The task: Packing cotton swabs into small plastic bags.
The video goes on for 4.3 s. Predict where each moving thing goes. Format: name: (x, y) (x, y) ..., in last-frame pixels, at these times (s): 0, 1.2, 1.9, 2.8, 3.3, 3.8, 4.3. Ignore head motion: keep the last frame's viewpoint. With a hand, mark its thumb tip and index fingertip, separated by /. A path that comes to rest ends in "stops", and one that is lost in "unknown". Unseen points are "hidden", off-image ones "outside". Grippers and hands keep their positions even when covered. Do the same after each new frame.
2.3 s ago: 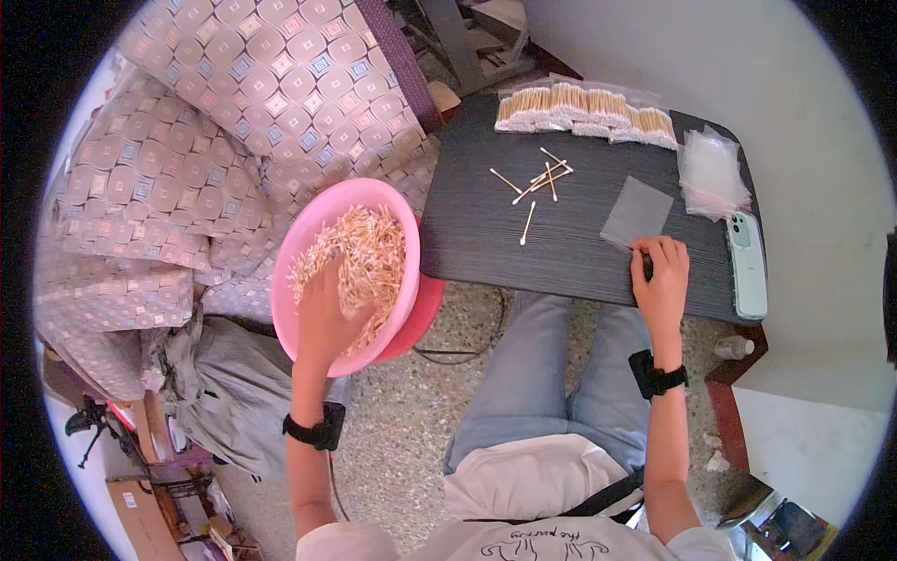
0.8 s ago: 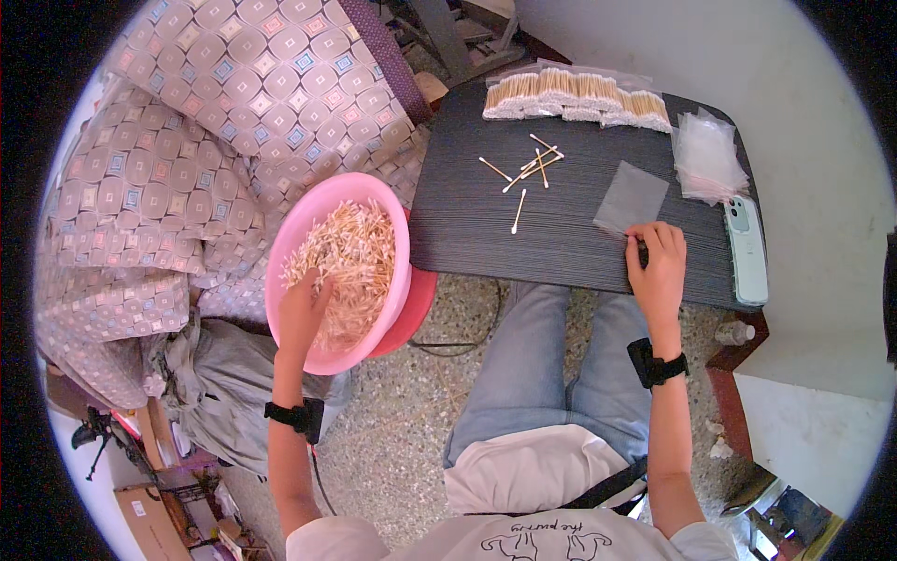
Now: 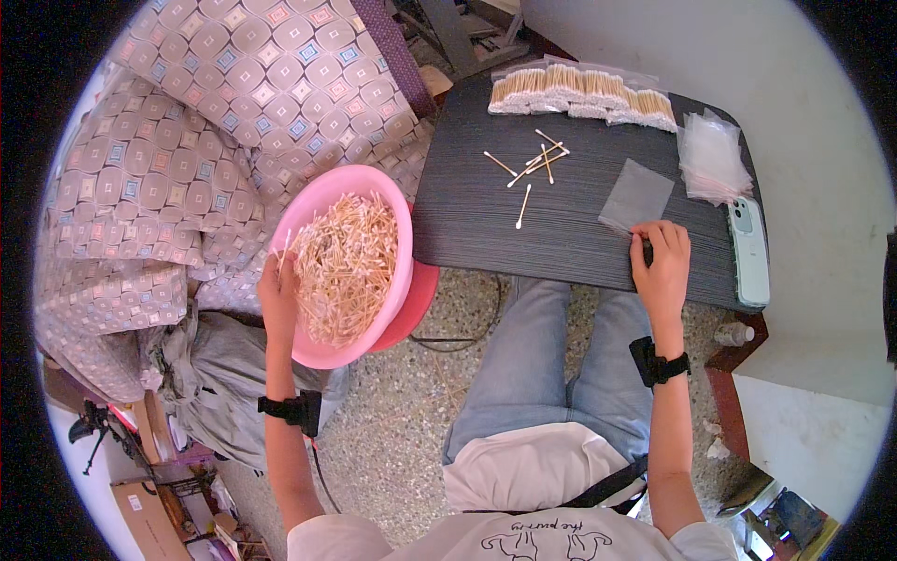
loose handful of cotton swabs: (285, 259) (535, 147) (527, 163) (519, 164) stops
bundle of cotton swabs: hidden hidden hidden (547, 155) (560, 135) (599, 157) (582, 149)
left hand: (290, 255)/(292, 268) (509, 121)/(519, 130) (556, 207)/(526, 143) (517, 166)/(504, 140) (526, 171)/(509, 144) stops

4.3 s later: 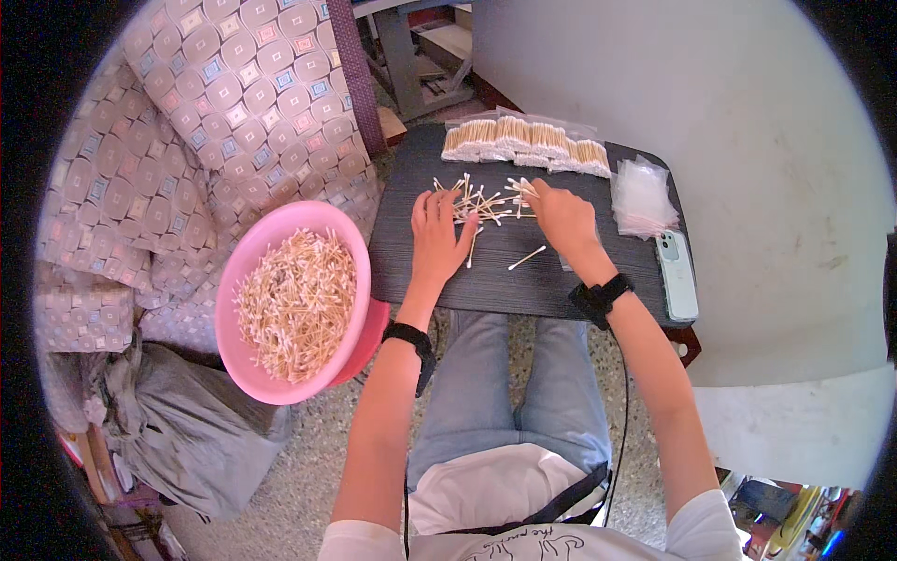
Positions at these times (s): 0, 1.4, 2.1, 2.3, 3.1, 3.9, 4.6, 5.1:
bundle of cotton swabs: (526, 194) (515, 233) (490, 268) (496, 268) (531, 289) (537, 277) (528, 269) hidden
left hand: (475, 216)/(458, 192) (534, 217)/(544, 228) (456, 215)/(469, 243) (479, 225)/(499, 254) (543, 285)/(544, 295) (545, 265)/(552, 273) (551, 270)/(545, 266) (555, 268)/(544, 239)
right hand: (526, 197)/(539, 194) (521, 250)/(519, 250) (513, 288)/(508, 283) (554, 255)/(534, 262) (571, 246)/(544, 250) (556, 274)/(555, 255) (536, 277)/(536, 248) (511, 252)/(501, 221)

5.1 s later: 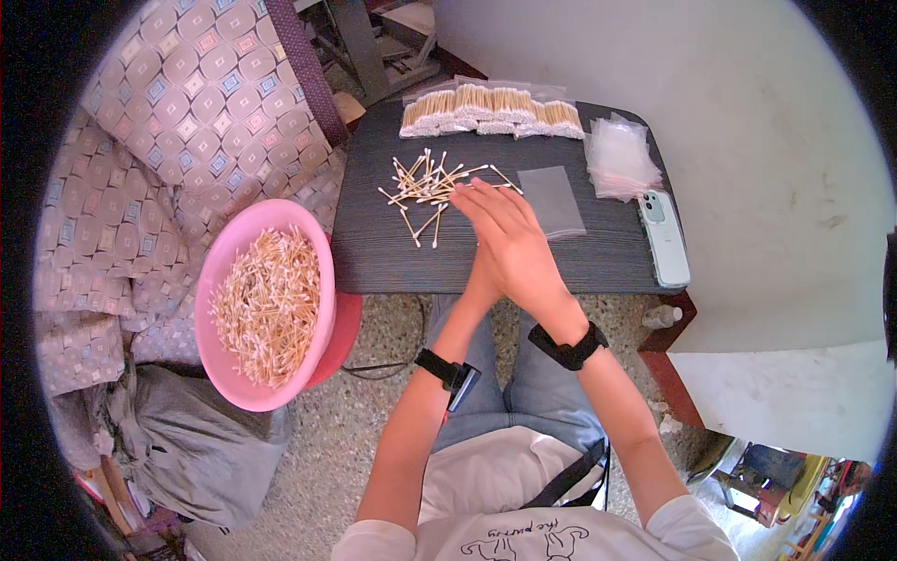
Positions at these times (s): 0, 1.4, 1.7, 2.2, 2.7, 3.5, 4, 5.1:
bundle of cotton swabs: hidden hidden (509, 244) (536, 277) (535, 292) (525, 308) (549, 306) (580, 264)
left hand: (530, 240)/(515, 210) (537, 245)/(518, 197) (539, 249)/(502, 187) (546, 295)/(541, 222) (549, 303)/(544, 242) (482, 245)/(533, 248) (534, 290)/(539, 316) (547, 238)/(544, 226)
right hand: (476, 228)/(461, 196) (458, 225)/(462, 192) (507, 238)/(517, 213) (528, 269)/(534, 259) (535, 269)/(537, 271) (530, 287)/(534, 287) (544, 292)/(550, 288) (587, 280)/(593, 285)

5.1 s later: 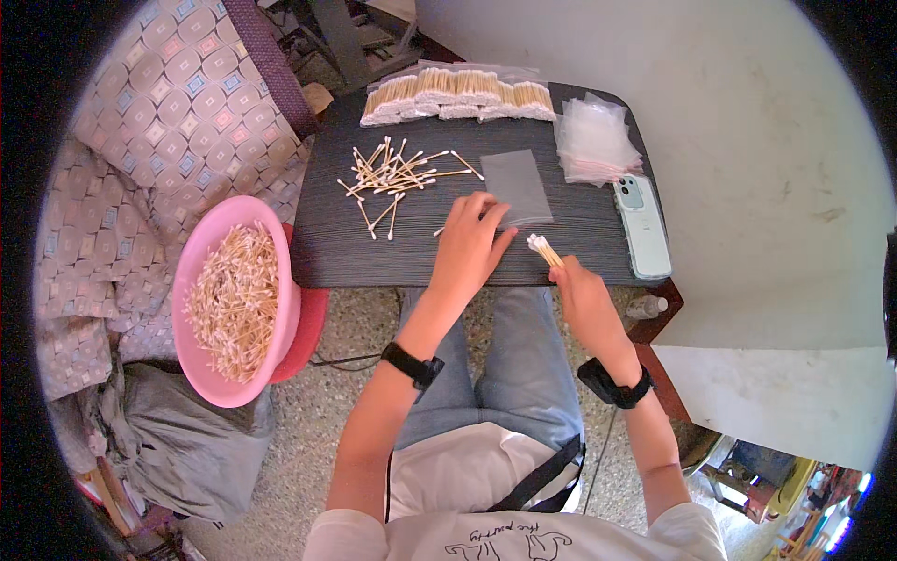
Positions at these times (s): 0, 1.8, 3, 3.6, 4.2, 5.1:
small clear zip bag: (516, 187) (510, 236) (512, 262) (519, 269) (534, 252) (537, 247)
bundle of cotton swabs: (548, 254) (525, 239) (510, 282) (518, 294) (511, 281) (532, 267)
left hand: (512, 226)/(507, 213) (510, 229)/(502, 203) (511, 237)/(502, 231) (519, 252)/(516, 248) (505, 254)/(504, 237) (518, 242)/(514, 222)
right hand: (555, 270)/(563, 276) (533, 252)/(548, 241) (530, 254)/(531, 245) (531, 267)/(554, 267) (535, 256)/(536, 259) (546, 251)/(550, 248)

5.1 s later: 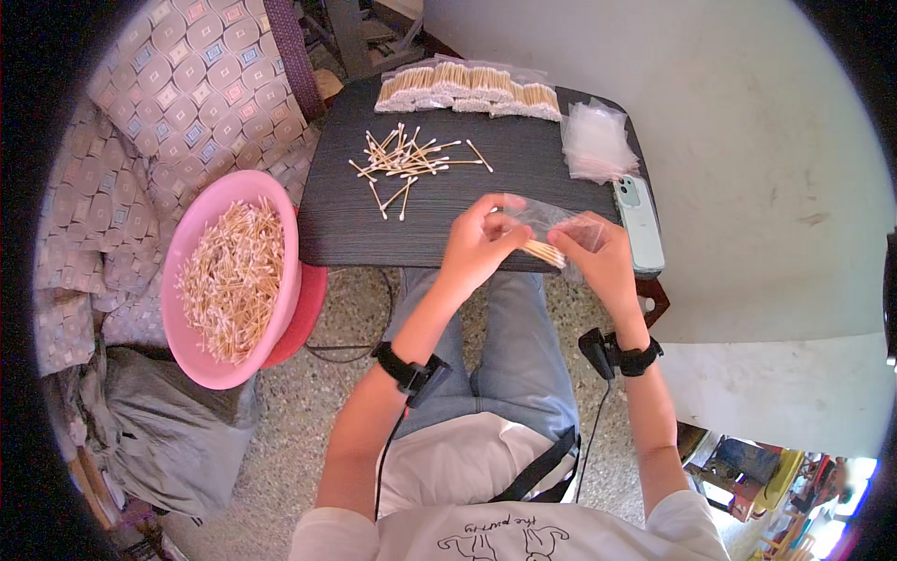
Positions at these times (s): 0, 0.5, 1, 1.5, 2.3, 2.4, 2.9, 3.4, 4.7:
small clear zip bag: (544, 234) (556, 196) stops
loose handful of cotton swabs: (401, 157) (401, 157) (404, 154) (407, 163) (413, 164) (412, 165) (421, 173) stops
bundle of cotton swabs: (541, 251) (537, 203) stops
bundle of cotton swabs: hidden hidden hidden hidden (442, 155) (443, 154) (489, 152) (497, 162) (513, 181)
left hand: (526, 229)/(521, 211) (464, 222)/(458, 213) (431, 192)/(388, 146) (417, 186)/(405, 152) (417, 188)/(406, 155) (416, 188)/(405, 155) (414, 186)/(403, 155) (492, 226)/(478, 170) (497, 231)/(495, 180)
right hand: (552, 239)/(556, 236) (561, 203)/(584, 185) (494, 214)/(494, 170) (433, 189)/(437, 137) (447, 164)/(452, 155) (448, 162)/(454, 154) (484, 161)/(506, 157) (491, 141)/(481, 171) (499, 166)/(497, 165)

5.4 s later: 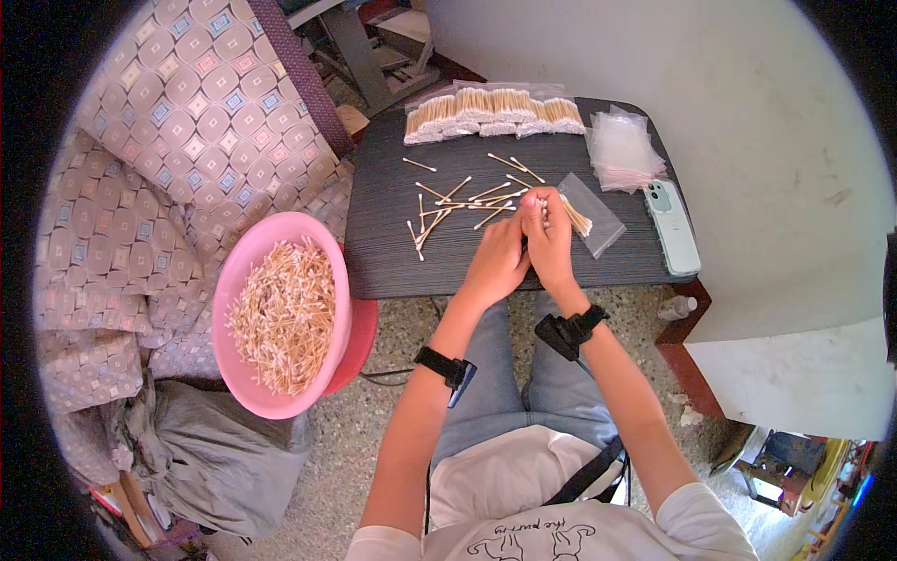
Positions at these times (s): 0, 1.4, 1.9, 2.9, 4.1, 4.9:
bundle of cotton swabs: (541, 210) (539, 225) (541, 220) (545, 313) (557, 337) (568, 327)
left hand: (530, 250)/(531, 210) (532, 246)/(527, 213) (532, 239)/(524, 201) (540, 322)/(550, 321) (561, 344)/(559, 326) (533, 317)/(530, 304)
right hand: (525, 199)/(523, 202) (535, 202)/(526, 212) (540, 194)/(530, 196) (543, 314)/(555, 301) (566, 354)/(576, 342) (581, 342)/(586, 322)

